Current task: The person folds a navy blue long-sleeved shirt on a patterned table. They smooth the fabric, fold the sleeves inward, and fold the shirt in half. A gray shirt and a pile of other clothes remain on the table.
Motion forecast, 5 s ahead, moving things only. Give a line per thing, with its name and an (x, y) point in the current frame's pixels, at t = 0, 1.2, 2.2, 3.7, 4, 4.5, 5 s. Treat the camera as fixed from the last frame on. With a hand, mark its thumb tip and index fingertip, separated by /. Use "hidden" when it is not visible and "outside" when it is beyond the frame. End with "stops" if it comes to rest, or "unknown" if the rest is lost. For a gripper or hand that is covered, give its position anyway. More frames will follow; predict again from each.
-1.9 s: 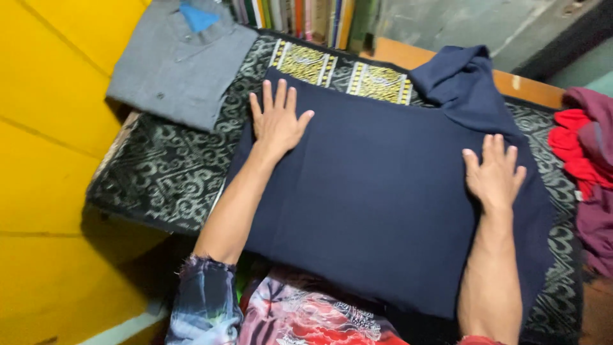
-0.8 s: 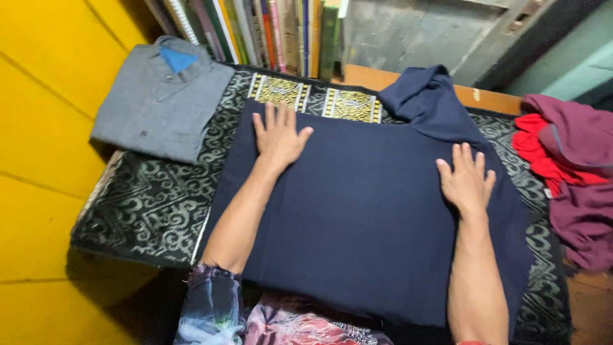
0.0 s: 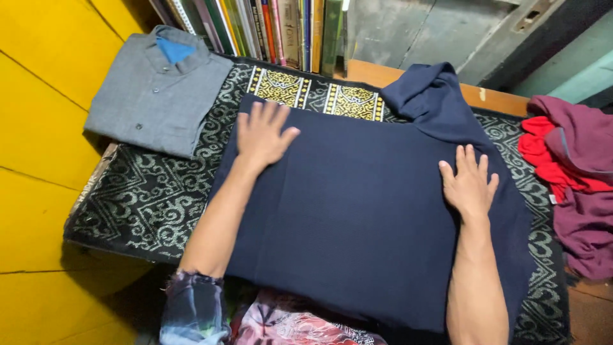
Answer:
left hand: (295, 131)/(285, 109) (292, 132)/(274, 111) (271, 124)/(263, 104) (258, 119)/(258, 101) (260, 124)/(252, 102) (269, 120)/(261, 100) (268, 125)/(258, 104)
right hand: (443, 162)/(460, 150) (440, 156)/(456, 142) (443, 160)/(459, 144) (265, 166)/(272, 138) (315, 159)/(323, 134) (352, 148)/(369, 125) (348, 160)/(358, 137)

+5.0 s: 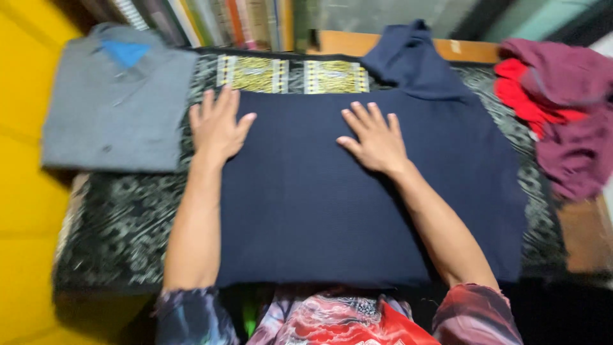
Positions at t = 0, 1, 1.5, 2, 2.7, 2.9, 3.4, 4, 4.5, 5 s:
navy blue long-sleeved shirt: (375, 179) (371, 180) (369, 180) (378, 175) (366, 175) (376, 176) (368, 177) (379, 176) (359, 179) (364, 177)
left hand: (250, 116)/(235, 94) (242, 114)/(231, 94) (256, 113)/(240, 89) (274, 126)/(273, 107) (288, 123)/(284, 101) (273, 122)/(275, 104) (288, 132)/(281, 107) (281, 122)/(281, 103) (282, 133)/(277, 111) (327, 129)/(333, 106)
right hand: (341, 139)/(346, 113) (276, 158)/(277, 128) (449, 127)/(475, 113) (287, 149)/(290, 121) (407, 118)/(428, 99) (310, 141)/(319, 111) (401, 131)/(411, 109) (318, 154)/(324, 122) (414, 139)/(426, 117) (456, 134)/(477, 121)

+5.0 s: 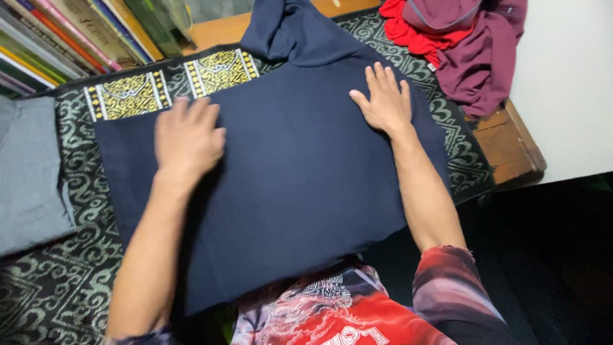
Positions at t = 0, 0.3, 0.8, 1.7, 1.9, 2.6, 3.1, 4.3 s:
navy blue long-sleeved shirt: (283, 165) (277, 171) (296, 162) (284, 159) (288, 157) (287, 170) (297, 158) (289, 163)
left hand: (222, 132)/(218, 106) (342, 116)/(340, 94) (204, 155)/(173, 135) (273, 128)/(253, 103) (173, 146)/(141, 131) (321, 110)/(305, 87) (167, 136)/(134, 120) (147, 131)/(120, 120)
right hand: (353, 91)/(370, 70) (351, 92)/(365, 71) (355, 99)/(368, 75) (348, 89)/(362, 68) (351, 91)/(365, 68) (354, 95)/(363, 74) (353, 100)/(362, 75) (264, 100)/(271, 74)

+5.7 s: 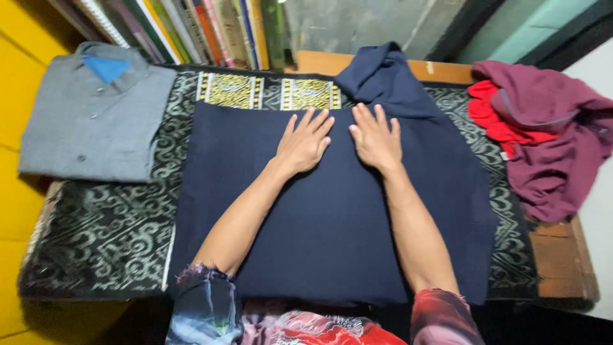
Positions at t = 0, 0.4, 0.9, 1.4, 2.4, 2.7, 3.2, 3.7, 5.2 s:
left hand: (327, 140)/(331, 120) (245, 131)/(229, 109) (315, 146)/(311, 122) (243, 135)/(231, 113) (342, 143)/(342, 123) (264, 144)/(252, 119) (325, 136)/(315, 114) (227, 142)/(208, 120) (339, 162)/(331, 138)

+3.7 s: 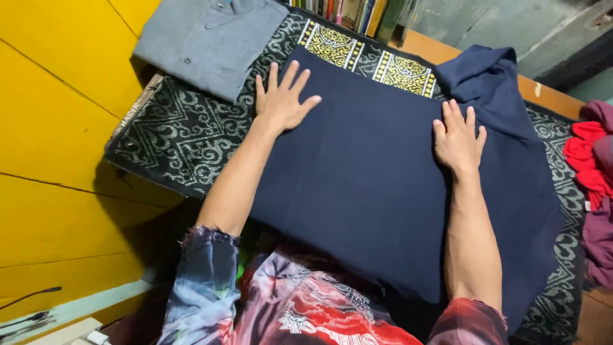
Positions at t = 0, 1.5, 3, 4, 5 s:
left hand: (317, 97)/(304, 72) (417, 152)/(414, 127) (301, 126)/(290, 96) (301, 118)/(287, 92) (321, 112)/(312, 86)

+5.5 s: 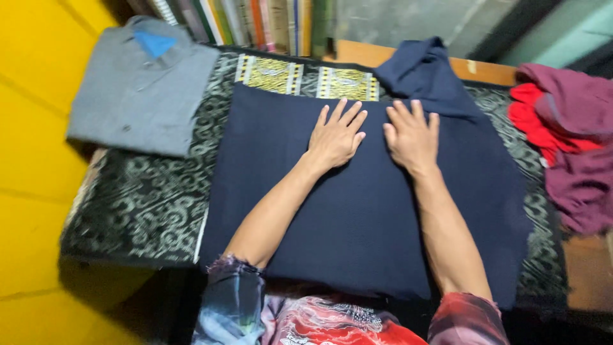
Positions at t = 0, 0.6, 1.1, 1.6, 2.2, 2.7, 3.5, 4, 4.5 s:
navy blue long-sleeved shirt: (369, 187) (361, 187) (367, 189) (358, 184) (378, 196) (358, 193) stops
left hand: (362, 134)/(363, 112) (386, 144)/(378, 118) (369, 132)/(372, 116) (377, 139)/(374, 118) (347, 122)/(348, 104) (341, 119)/(339, 101) stops
right hand: (387, 125)/(390, 108) (469, 151)/(486, 135) (378, 159)/(385, 135) (466, 159)/(481, 142) (359, 162)/(366, 138) (455, 147)/(470, 131) (426, 152)/(438, 130) (462, 149)/(480, 134) (459, 148)/(476, 135)

